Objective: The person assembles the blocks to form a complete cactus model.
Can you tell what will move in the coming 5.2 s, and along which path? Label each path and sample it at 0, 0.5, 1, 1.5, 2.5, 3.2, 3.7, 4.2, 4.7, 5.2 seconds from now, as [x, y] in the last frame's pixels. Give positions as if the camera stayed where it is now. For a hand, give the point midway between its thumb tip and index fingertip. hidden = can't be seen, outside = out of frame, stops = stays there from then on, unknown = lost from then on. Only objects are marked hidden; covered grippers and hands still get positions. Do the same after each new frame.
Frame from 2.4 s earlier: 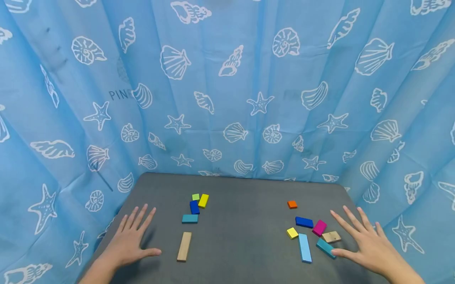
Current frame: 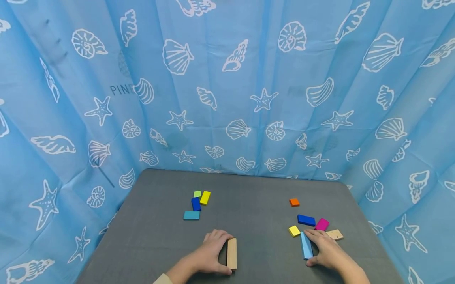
long natural wood block: [232, 253] [246, 260] stops
long light blue block: [306, 245] [306, 245] [295, 233] [264, 228] [246, 233] stops
small yellow square block: [294, 231] [294, 231] [294, 231] [294, 231] [294, 231] [294, 231] [294, 231] [293, 231] [284, 224] [272, 217]
left hand: [240, 253] [253, 261] [252, 262] [249, 265] [252, 264] [256, 247] [256, 251] stops
right hand: [308, 248] [308, 247] [297, 236] [267, 229] [250, 230] [257, 222] [291, 222] [296, 233] [286, 226] [273, 219]

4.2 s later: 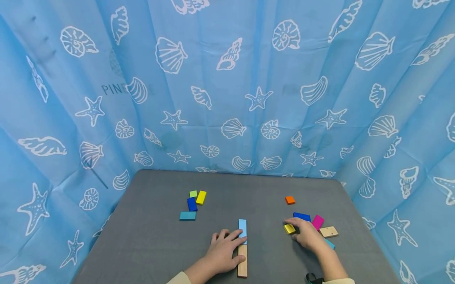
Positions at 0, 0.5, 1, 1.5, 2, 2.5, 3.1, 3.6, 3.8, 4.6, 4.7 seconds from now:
small yellow square block: [289, 229] [280, 222] [268, 215] [257, 214] [247, 212] [243, 215] stops
right hand: [292, 230] [282, 224] [269, 217] [259, 215] [248, 213] [245, 215] [250, 211] [264, 214] [272, 215] [304, 227] [307, 229]

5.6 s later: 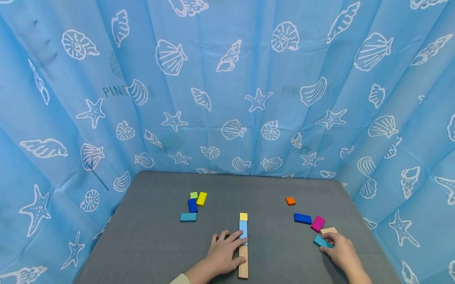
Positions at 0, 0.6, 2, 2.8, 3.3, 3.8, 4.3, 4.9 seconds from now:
teal rectangular block: [323, 243] [296, 229] [255, 227] stops
right hand: [325, 243] [297, 230] [257, 228] [262, 221] [282, 221] [306, 222] [327, 222] [334, 232]

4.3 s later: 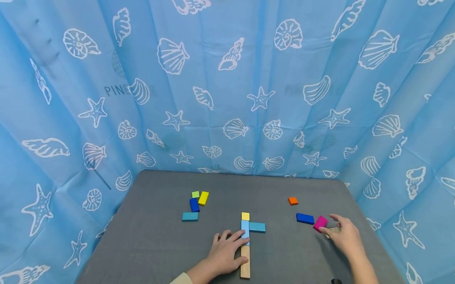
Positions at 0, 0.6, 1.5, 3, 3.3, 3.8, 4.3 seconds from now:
short natural wood block: [332, 231] [332, 232] [327, 219] [265, 213] [264, 214] stops
right hand: [330, 223] [337, 232] [331, 220] [269, 213] stops

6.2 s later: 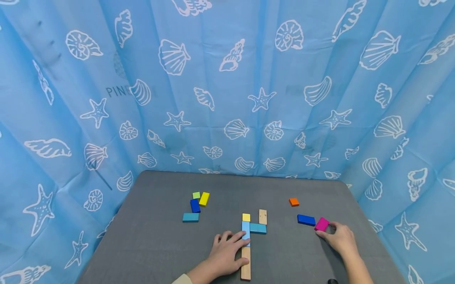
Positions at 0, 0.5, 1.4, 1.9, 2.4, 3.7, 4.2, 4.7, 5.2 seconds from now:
magenta block: [322, 225] [322, 224] [294, 209] [274, 200] [265, 198] [263, 202] stops
right hand: [330, 228] [325, 224] [296, 209] [277, 200] [268, 198] [266, 202] [268, 200] [267, 200] [265, 210]

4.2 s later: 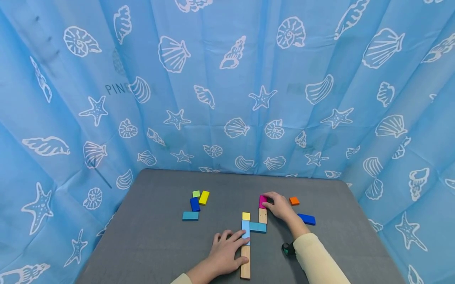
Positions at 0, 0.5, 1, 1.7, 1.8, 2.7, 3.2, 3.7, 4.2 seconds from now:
teal rectangular block: [191, 215] [191, 215] [191, 215] [191, 215] [191, 215] [193, 211] [217, 204] [239, 202] [245, 202]
left hand: [256, 250] [256, 250] [256, 250] [215, 216] [204, 214] [196, 212] [220, 204] [242, 202] [248, 202]
right hand: [268, 199] [267, 199] [265, 208] [264, 219] stops

